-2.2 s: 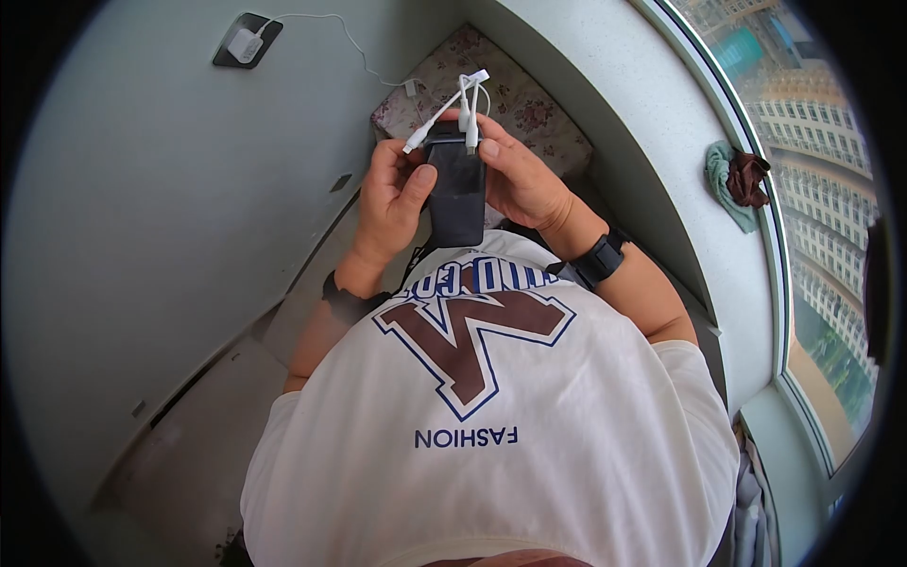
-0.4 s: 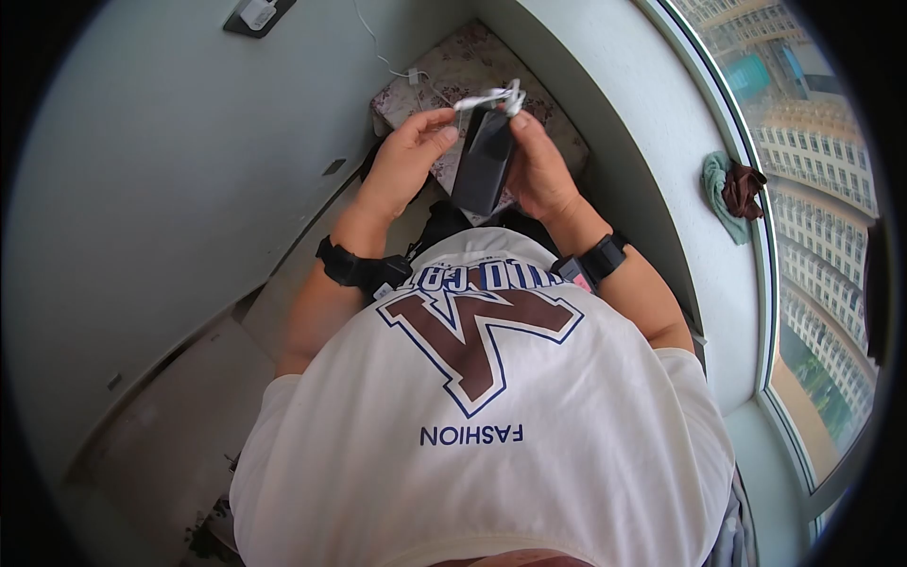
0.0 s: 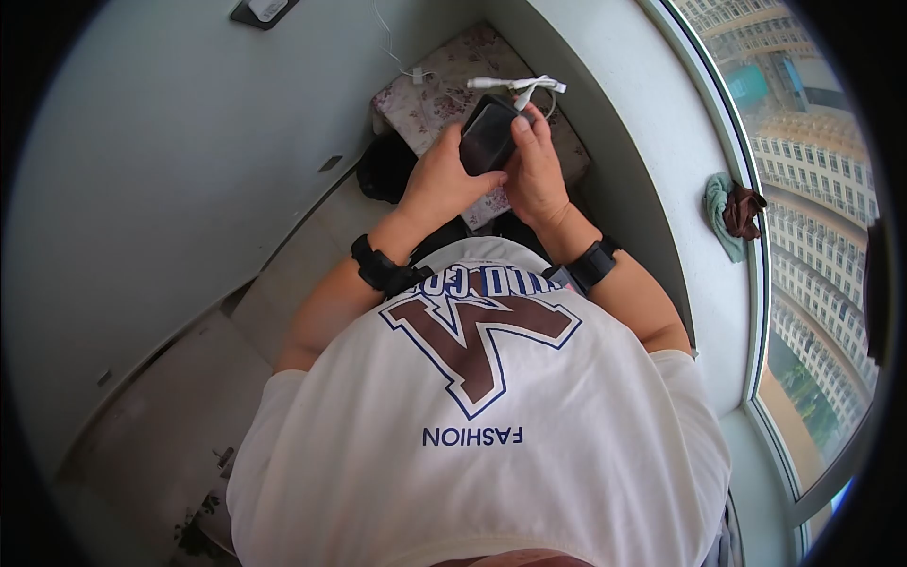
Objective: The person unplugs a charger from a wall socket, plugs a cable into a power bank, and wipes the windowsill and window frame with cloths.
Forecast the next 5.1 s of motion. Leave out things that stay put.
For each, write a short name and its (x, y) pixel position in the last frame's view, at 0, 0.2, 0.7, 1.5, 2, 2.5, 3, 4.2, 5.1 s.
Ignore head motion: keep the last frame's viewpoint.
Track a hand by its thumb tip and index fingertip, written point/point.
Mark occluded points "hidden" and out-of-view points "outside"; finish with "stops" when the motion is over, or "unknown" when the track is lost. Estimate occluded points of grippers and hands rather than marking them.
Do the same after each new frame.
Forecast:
black power bank with white cable: (488, 139) (441, 153) (379, 131) (406, 90) (396, 96) stops
green cloth: (721, 215) (721, 215) (721, 215) (721, 215) (721, 215) (721, 215) (721, 223) (711, 296) (736, 235)
dark brown cloth: (743, 211) (743, 211) (743, 211) (743, 211) (743, 211) (743, 211) (745, 244) (734, 325) (726, 336)
left hand: (501, 181)/(471, 131) (450, 179)/(425, 152) (385, 146)/(368, 134) (404, 102)/(395, 91) (398, 113)/(386, 95) (408, 149)/(398, 133) (520, 180)/(515, 157) (708, 303)/(710, 295) (727, 258)/(743, 244)
right hand: (520, 118)/(514, 99) (488, 150)/(505, 112) (643, 110)/(676, 98) (648, 113)/(678, 102) unknown

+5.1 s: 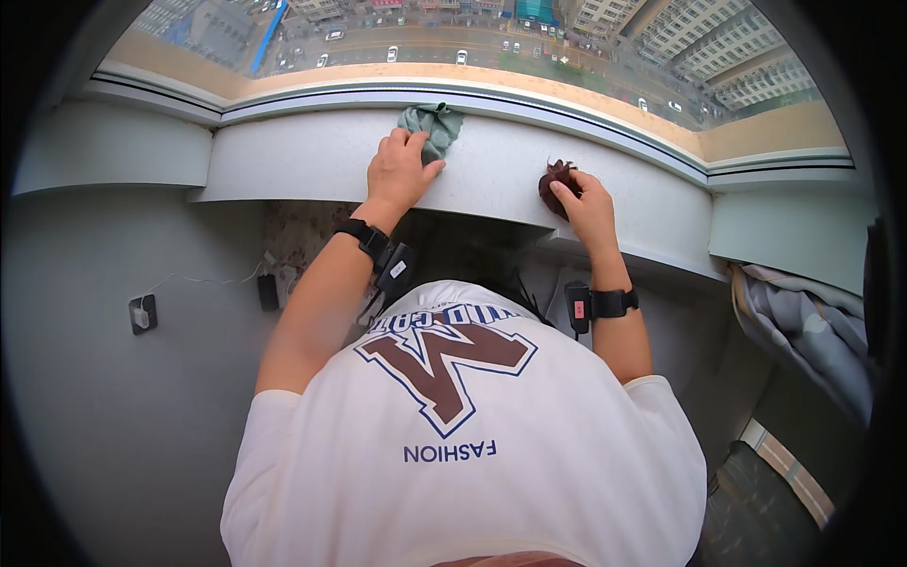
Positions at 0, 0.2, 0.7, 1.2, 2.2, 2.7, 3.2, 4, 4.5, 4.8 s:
green cloth: (431, 130) (426, 133) (379, 169) (474, 167) (328, 154) (245, 149) (227, 175) (272, 221) (370, 272) (284, 250)
dark brown cloth: (560, 187) (571, 199) (612, 207) (591, 193) (395, 151) (328, 141) (337, 141) (344, 139) stops
left hand: (432, 158)/(424, 132) (397, 149)/(399, 139) (347, 117)/(373, 117) (476, 160)/(485, 147) (353, 157)/(332, 129) (258, 147)/(242, 134) (226, 188)/(217, 175) (265, 226)/(266, 225) (364, 278)/(367, 269) (280, 257)/(279, 251)
right hand: (554, 187)/(564, 176) (572, 196)/(591, 196) (652, 159)/(638, 182) (611, 188)/(604, 179) (389, 197)/(369, 146) (312, 173)/(310, 131) (316, 170)/(310, 131) stops

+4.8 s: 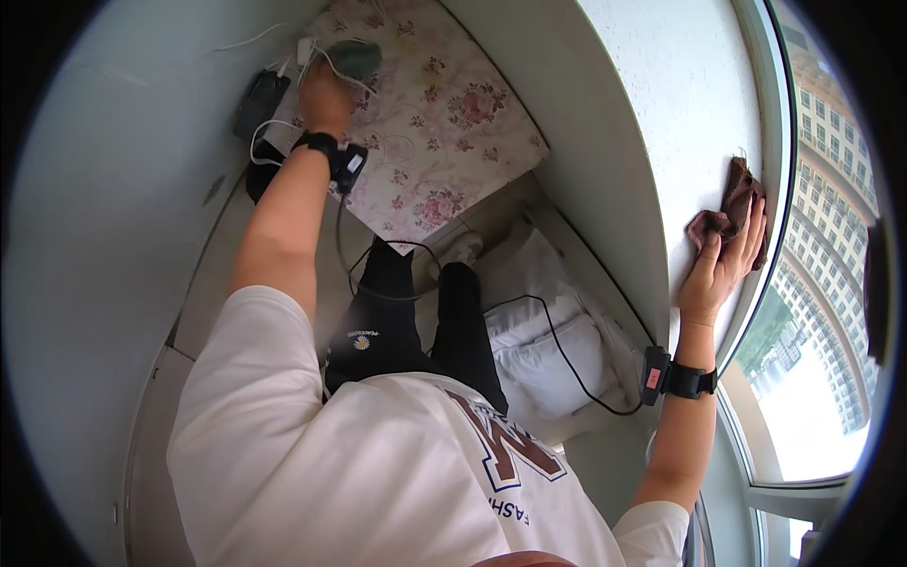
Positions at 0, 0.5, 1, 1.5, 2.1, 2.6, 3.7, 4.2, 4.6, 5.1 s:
green cloth: (351, 62) (483, 175) (507, 132) (347, 165) (442, 187) (400, 298) (367, 558) (314, 542) (335, 534) (338, 502)
dark brown cloth: (731, 215) (730, 215) (731, 215) (733, 217) (731, 211) (736, 238) outside (425, 492) (385, 542) (408, 513)
left hand: (343, 75)/(347, 62) (490, 179)/(496, 165) (505, 150)/(506, 136) (349, 192)/(356, 174) (447, 211)/(462, 199) (385, 285)/(402, 275) outside/(352, 561) (321, 543)/(318, 540) (334, 545)/(346, 528) (285, 498)/(288, 481)
right hand: (715, 228)/(751, 197) (717, 229)/(748, 195) (718, 230)/(748, 195) (719, 231)/(748, 198) (716, 229)/(748, 201) (726, 238)/(758, 222) outside (413, 506)/(417, 477) (354, 530)/(349, 541) (377, 513)/(366, 512)

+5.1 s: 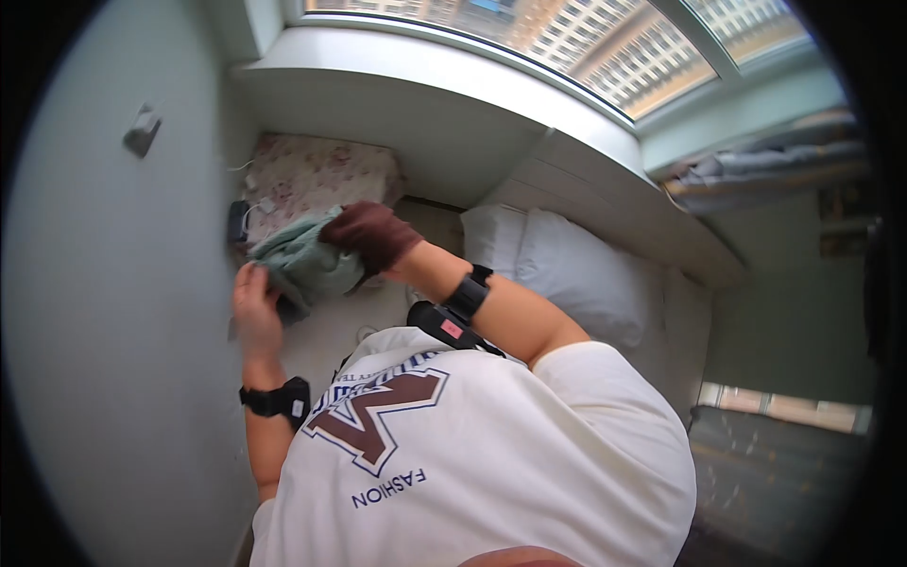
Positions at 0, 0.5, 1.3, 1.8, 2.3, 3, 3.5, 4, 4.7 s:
green cloth: (305, 258) (281, 290) (386, 246) (332, 244) (353, 296) (335, 304) (341, 266) (444, 122) (506, 90)
dark brown cloth: (368, 234) (387, 251) (448, 273) (404, 239) (472, 250) (593, 188) (589, 217) (624, 185) (620, 166)
left hand: (258, 267)/(262, 254) (252, 305)/(274, 276) (413, 253)/(421, 245) (366, 240)/(373, 226) (310, 283)/(338, 271) (283, 291)/(311, 281) (300, 248)/(331, 238) (421, 87)/(438, 93) (508, 105)/(504, 88)
right hand: (341, 248)/(327, 246) (370, 252)/(358, 233) (433, 269)/(417, 266) (452, 225)/(456, 198) (525, 210)/(489, 200) (614, 183)/(586, 147) (560, 210)/(565, 209) (629, 184)/(625, 178) (639, 170)/(632, 184)

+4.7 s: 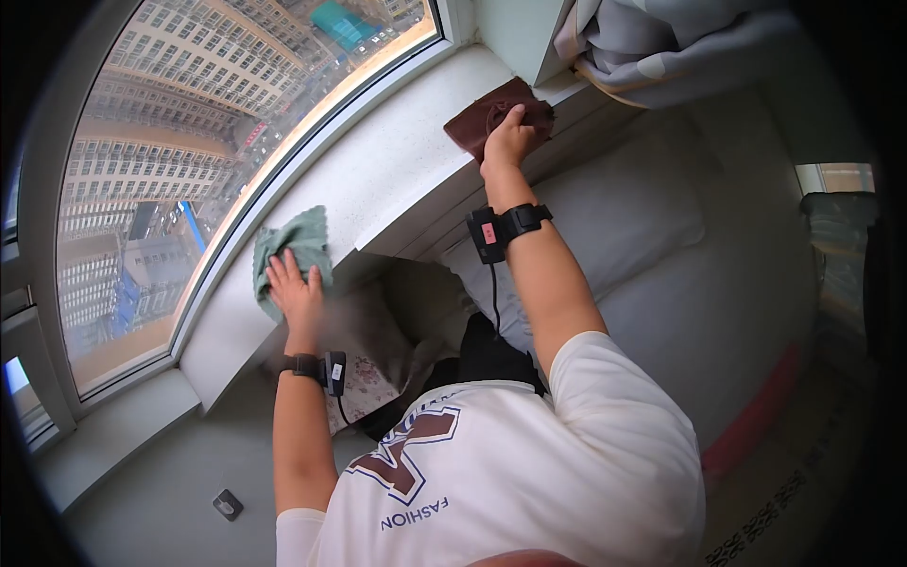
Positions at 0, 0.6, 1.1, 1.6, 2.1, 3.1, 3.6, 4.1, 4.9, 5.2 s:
green cloth: (292, 255) (245, 288) (245, 291) (244, 293) (242, 292) (239, 312) (201, 364) (211, 355) (203, 417) (210, 386)
dark brown cloth: (496, 120) (483, 136) (354, 254) (475, 74) (402, 138) (284, 284) (246, 296) stops
left hand: (311, 267)/(289, 251) (254, 301)/(233, 294) (255, 303)/(233, 293) (254, 303)/(233, 293) (252, 305)/(231, 295) (255, 305)/(229, 294) (206, 362)/(192, 357) (221, 362)/(206, 348) (204, 407)/(202, 415) (225, 380)/(212, 376)
right hand: (522, 102)/(538, 114) (489, 128)/(521, 128) (364, 259)/(363, 258) (434, 108)/(456, 76) (418, 148)/(428, 138) (303, 297)/(290, 288) (253, 307)/(244, 293) stops

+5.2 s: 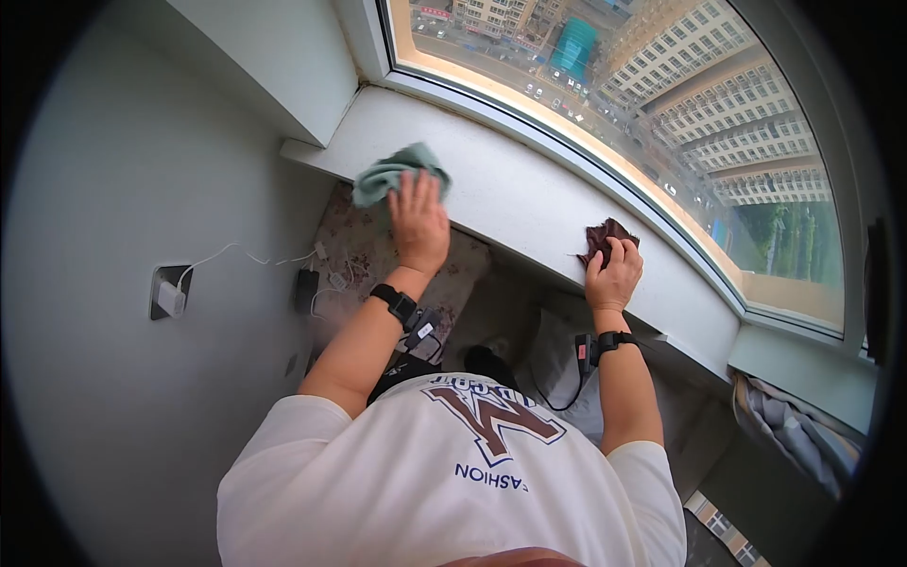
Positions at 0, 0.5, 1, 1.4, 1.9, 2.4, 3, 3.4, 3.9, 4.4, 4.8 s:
green cloth: (401, 176) (484, 161) (596, 226) (608, 233) stops
dark brown cloth: (608, 242) (620, 247) (659, 313) (703, 358) (713, 363) (735, 391) (721, 356) (718, 354) (722, 337) (840, 382) (746, 323)
left hand: (437, 206)/(428, 178) (508, 193)/(506, 158) (589, 264)/(598, 229) (605, 258)/(614, 228) stops
right hand: (598, 253)/(611, 239) (600, 258)/(618, 246) (652, 322)/(651, 317) (700, 367)/(707, 361) (703, 360)/(704, 356) (744, 399)/(743, 392) (713, 355)/(711, 353) (714, 360)/(710, 356) (740, 333)/(735, 326) (844, 385)/(847, 386) (753, 317)/(758, 320)

